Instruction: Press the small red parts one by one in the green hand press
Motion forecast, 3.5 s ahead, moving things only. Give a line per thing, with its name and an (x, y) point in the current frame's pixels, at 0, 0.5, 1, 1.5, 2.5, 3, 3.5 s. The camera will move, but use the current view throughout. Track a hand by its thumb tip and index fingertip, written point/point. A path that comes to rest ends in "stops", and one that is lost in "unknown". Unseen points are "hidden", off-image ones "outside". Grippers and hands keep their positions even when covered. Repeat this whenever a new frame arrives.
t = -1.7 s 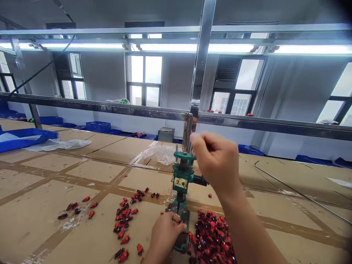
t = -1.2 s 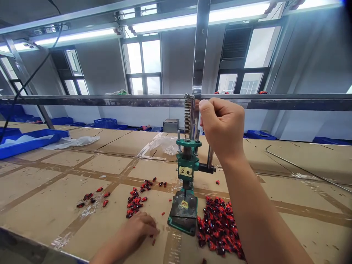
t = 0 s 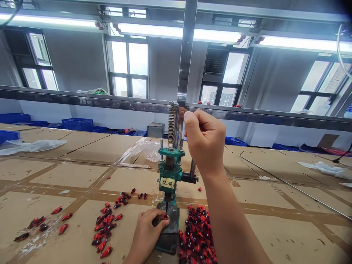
metal press lever: (193, 165) (182, 217) (187, 195) (192, 173) (194, 171) (195, 176) (197, 181)
left hand: (166, 220)/(166, 216) (164, 222)/(165, 218) (165, 223)/(164, 225) outside/(122, 255) (167, 218)/(167, 216) (167, 223)/(165, 219) (176, 231)/(173, 225)
right hand: (189, 114)/(190, 139) (136, 238)/(155, 251) (169, 168)/(194, 198) (187, 116)/(195, 151) (187, 117)/(197, 148) unknown

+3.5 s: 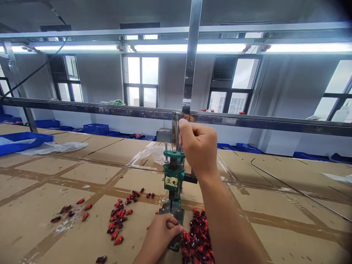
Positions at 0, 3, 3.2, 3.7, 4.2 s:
metal press lever: (193, 172) hidden (191, 164) (190, 161) (190, 161)
small red and black part: hidden hidden hidden (140, 205) (170, 215)
left hand: (181, 228)/(178, 222) (175, 224)/(172, 224) (175, 227)/(173, 220) (139, 209)/(145, 205) (171, 217)/(173, 213)
right hand: (183, 124)/(186, 150) (165, 164)/(175, 193) (181, 117)/(179, 139) (185, 118)/(183, 139) (185, 117)/(182, 139)

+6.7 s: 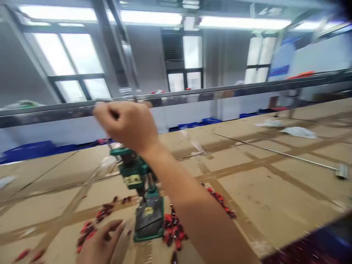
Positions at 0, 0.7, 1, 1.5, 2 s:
left hand: (123, 225)/(120, 224) (119, 208)/(123, 203) (115, 201)/(119, 197) (118, 212)/(117, 207) (145, 212)/(147, 209)
right hand: (93, 108)/(114, 129) (98, 108)/(107, 134) (100, 107)/(111, 133) (95, 106)/(114, 132) (98, 108)/(110, 134)

